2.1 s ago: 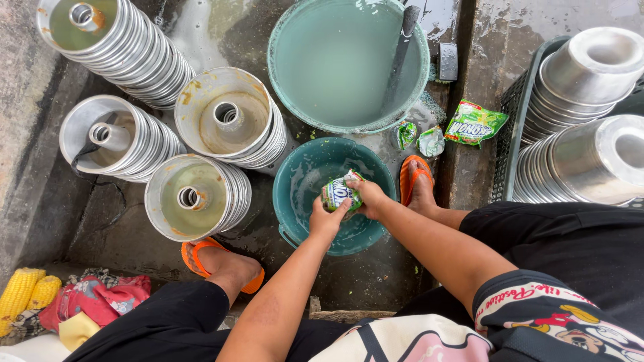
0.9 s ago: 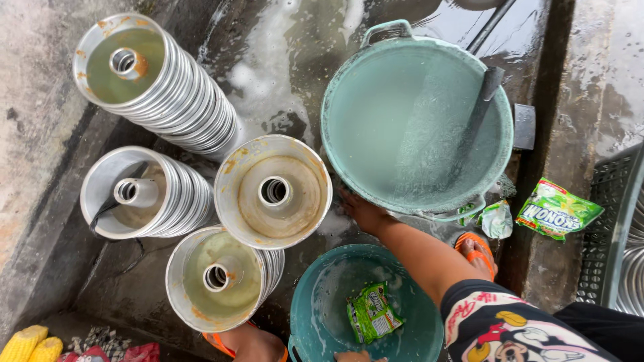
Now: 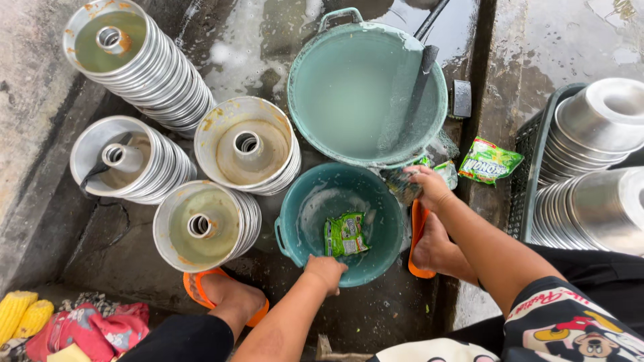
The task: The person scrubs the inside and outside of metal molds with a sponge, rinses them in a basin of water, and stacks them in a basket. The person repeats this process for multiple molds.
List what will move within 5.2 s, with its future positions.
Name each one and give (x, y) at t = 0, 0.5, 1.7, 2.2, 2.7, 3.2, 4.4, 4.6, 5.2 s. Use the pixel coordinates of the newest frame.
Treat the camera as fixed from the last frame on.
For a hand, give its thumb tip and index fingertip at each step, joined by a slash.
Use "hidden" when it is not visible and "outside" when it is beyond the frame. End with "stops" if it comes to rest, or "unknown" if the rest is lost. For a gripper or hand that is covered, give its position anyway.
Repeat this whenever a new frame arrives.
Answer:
green dish soap sachet: (345, 234) (345, 234) (341, 226) (335, 223) (337, 235) (340, 253) stops
dark blue-green scrubbing sponge: (402, 183) (327, 196) (329, 199) (329, 199) (336, 205) (342, 199) (353, 242) stops
aluminum ring cake mold: (245, 143) (245, 143) (245, 143) (245, 143) (245, 143) (245, 143) (276, 155) (280, 138) (374, 95)
left hand: (335, 294)/(344, 270) (312, 252)/(311, 237) (347, 239)/(342, 237) (334, 241)/(333, 240) (338, 250)/(327, 236) (275, 166)/(267, 148) (309, 191)/(312, 178) (295, 189)/(283, 163) (344, 222)/(348, 206)
right hand: (411, 179)/(405, 171) (343, 213)/(330, 201) (333, 225)/(343, 235) (329, 221)/(340, 233) (341, 221)/(328, 217) (342, 224)/(335, 210) (311, 152)/(313, 139) (321, 150)/(322, 102) (390, 120)/(417, 89)

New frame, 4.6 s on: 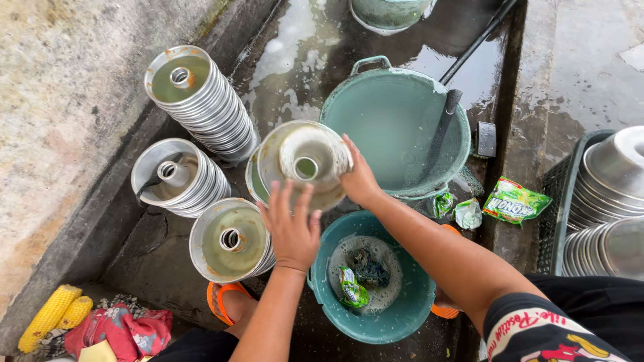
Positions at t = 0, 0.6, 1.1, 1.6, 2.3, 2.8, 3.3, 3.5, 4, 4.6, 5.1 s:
dark blue-green scrubbing sponge: (370, 270) (370, 270) (374, 265) (355, 259) (352, 233) (348, 231) (352, 250) (349, 257) (356, 247) (362, 243) hidden
aluminum ring cake mold: (304, 166) (391, 130) (362, 151) (346, 178) (376, 137) (356, 166) (369, 123) (369, 123) (369, 123) (369, 123) (375, 99)
left hand: (315, 213)/(306, 188) (361, 248)/(365, 233) (367, 290)/(373, 259) (358, 262)/(361, 248) (354, 238)/(344, 233) (360, 233)/(352, 225) (347, 250)/(345, 242) (333, 238)/(332, 230) (297, 209)/(294, 205) (315, 188)/(311, 180) (360, 111)/(340, 132)
right hand: (340, 178)/(343, 135) (406, 152)/(432, 124) (378, 177)/(371, 170) (376, 172)/(378, 147) (388, 166)/(383, 159) (373, 186)/(368, 179) (376, 197)/(377, 189) (357, 278)/(349, 271) (356, 266)/(354, 252) (367, 260)/(365, 252) (371, 266)/(366, 252)

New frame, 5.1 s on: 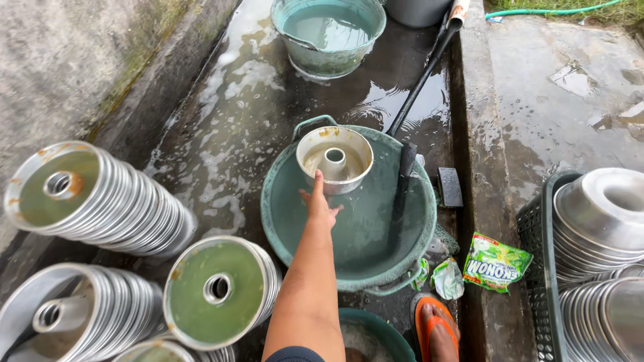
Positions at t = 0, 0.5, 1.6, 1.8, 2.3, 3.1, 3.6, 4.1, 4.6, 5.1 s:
dark blue-green scrubbing sponge: hidden hidden outside outside outside (255, 341) outside outside (266, 301) outside
aluminum ring cake mold: (334, 159) (343, 153) outside outside (167, 345) (224, 353) outside outside outside outside
left hand: (318, 173)/(300, 193) (319, 172)/(305, 156) outside outside (49, 360)/(114, 311) (165, 291)/(127, 238) outside/(102, 352) outside outside/(207, 356) outside
right hand: (356, 355)/(348, 335) (352, 359)/(343, 344) outside/(205, 347) outside outside outside/(233, 321) outside outside (303, 349)/(276, 335) outside/(237, 345)

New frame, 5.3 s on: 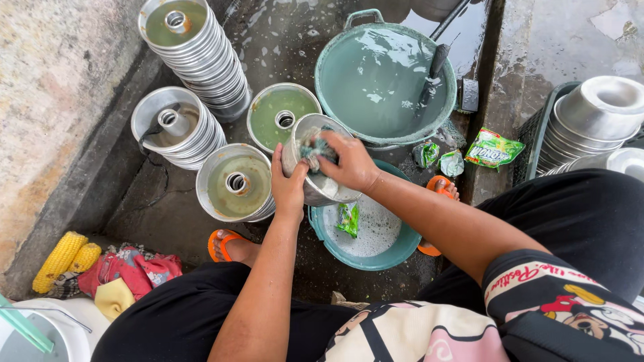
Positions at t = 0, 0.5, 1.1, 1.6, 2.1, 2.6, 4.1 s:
dark blue-green scrubbing sponge: (317, 151) (355, 193) (361, 195) (367, 198) (320, 181) (337, 142) (333, 144)
aluminum ring cake mold: (320, 160) (336, 166) (329, 166) (327, 163) (315, 147) (348, 182) (342, 173)
left hand: (307, 160)/(282, 142) (348, 196)/(326, 149) (336, 182)/(305, 146) (314, 163)/(288, 142) (307, 158)/(275, 136) (315, 171)/(311, 151) (325, 166)/(311, 144)
right hand: (319, 164)/(314, 145) (339, 175)/(340, 181) (357, 250)/(350, 238) (364, 178)/(354, 184) (321, 181)/(314, 176) (359, 167)/(346, 164) (359, 169)/(347, 162)

